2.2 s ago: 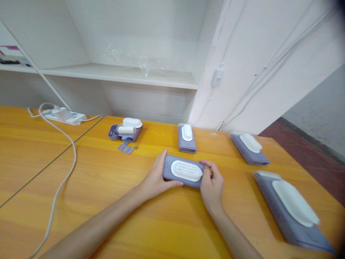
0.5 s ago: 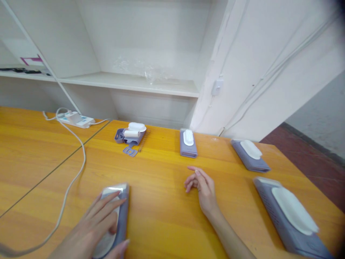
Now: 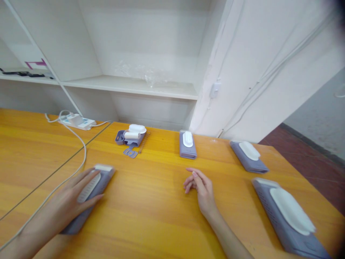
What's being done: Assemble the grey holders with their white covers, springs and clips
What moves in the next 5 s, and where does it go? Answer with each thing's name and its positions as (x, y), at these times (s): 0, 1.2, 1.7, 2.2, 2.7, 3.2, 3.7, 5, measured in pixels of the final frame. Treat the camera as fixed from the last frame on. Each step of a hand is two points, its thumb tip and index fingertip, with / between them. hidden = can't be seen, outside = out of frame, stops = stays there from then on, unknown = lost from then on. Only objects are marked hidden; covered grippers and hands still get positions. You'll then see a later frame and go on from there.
assembled grey holder with white cover: (89, 196) (68, 197) stops
grey holder body with two slots: (136, 140) (136, 140) (136, 140) (136, 140) (136, 140) (136, 140) (136, 135) (187, 180)
white oval brush cover: (137, 129) (137, 129) (138, 128) (139, 128) (160, 146) (166, 154) (164, 153) (164, 153)
left hand: (99, 194)/(99, 173) (148, 127)/(135, 124) (146, 129)/(136, 128) (147, 130)/(135, 128) (167, 150)/(158, 143) (172, 153)/(161, 146) (143, 136)/(133, 133) (188, 195)/(189, 165)

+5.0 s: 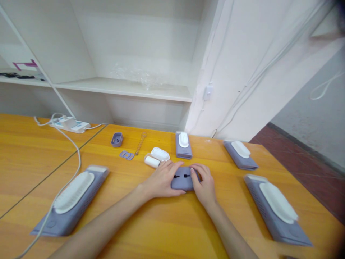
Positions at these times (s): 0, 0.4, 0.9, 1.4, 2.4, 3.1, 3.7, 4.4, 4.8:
grey holder body with two slots: (183, 178) (181, 178) (186, 177) (188, 178) (193, 176) (180, 172) (179, 170) stops
white roller head: (152, 162) (154, 163) (156, 164) (154, 163) (218, 168) (217, 170) (213, 164) (192, 173) (192, 174)
clear plastic cap: (151, 163) (152, 163) (153, 164) (154, 165) (217, 166) (214, 176) stops
left hand: (184, 194)/(185, 165) (161, 167)/(164, 163) (162, 167)/(158, 161) (160, 164)/(154, 156) (189, 192)/(189, 168) (176, 191)/(177, 166) (175, 187)/(174, 165) (173, 184)/(173, 163) (172, 184)/(173, 163)
right hand: (192, 170)/(190, 168) (193, 170)/(191, 166) (197, 168)/(196, 166) (198, 169)/(198, 165) (219, 158)/(210, 159) (210, 165)/(216, 169) (212, 157)/(211, 152) (192, 165)/(191, 162) (191, 167)/(192, 162)

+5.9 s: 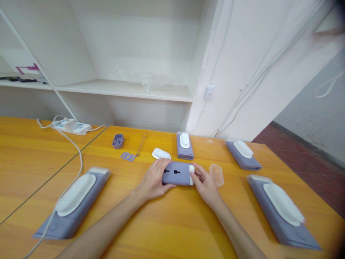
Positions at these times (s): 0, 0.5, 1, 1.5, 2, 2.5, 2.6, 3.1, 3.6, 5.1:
grey holder body with two slots: (175, 173) (175, 173) (173, 170) (169, 163) (172, 167) (176, 174) (176, 174) (177, 177) stops
white roller head: (192, 175) (191, 174) (190, 168) (183, 156) (188, 163) (194, 174) (194, 174) (194, 176) (194, 174) hidden
clear plastic cap: (217, 175) (217, 175) (213, 173) (210, 171) (192, 175) (196, 174) (196, 174) (194, 177) (194, 176) hidden
left hand: (176, 186)/(174, 162) (176, 184)/(173, 161) (175, 183)/(169, 160) (171, 174)/(160, 155) (174, 179)/(166, 157) (176, 188)/(173, 164) (176, 188)/(173, 164) (177, 191)/(174, 164) (179, 193)/(178, 166) (161, 165)/(158, 155)
right hand: (190, 173)/(189, 165) (184, 178)/(190, 161) (201, 175)/(197, 170) (205, 173)/(212, 161) (192, 175)/(202, 158) (196, 171)/(195, 165) (195, 172)/(195, 165) (192, 175)/(193, 171) (195, 173)/(194, 171) (185, 182)/(185, 170)

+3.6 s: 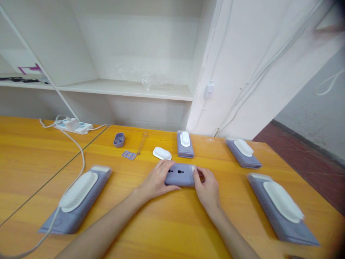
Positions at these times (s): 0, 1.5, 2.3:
white oval brush cover: (162, 153) (160, 159) (152, 152)
left hand: (179, 190)/(178, 163) (161, 163)/(159, 153) (149, 146)/(157, 148)
right hand: (195, 170)/(194, 169) (185, 179)/(185, 168) (185, 180)/(185, 168)

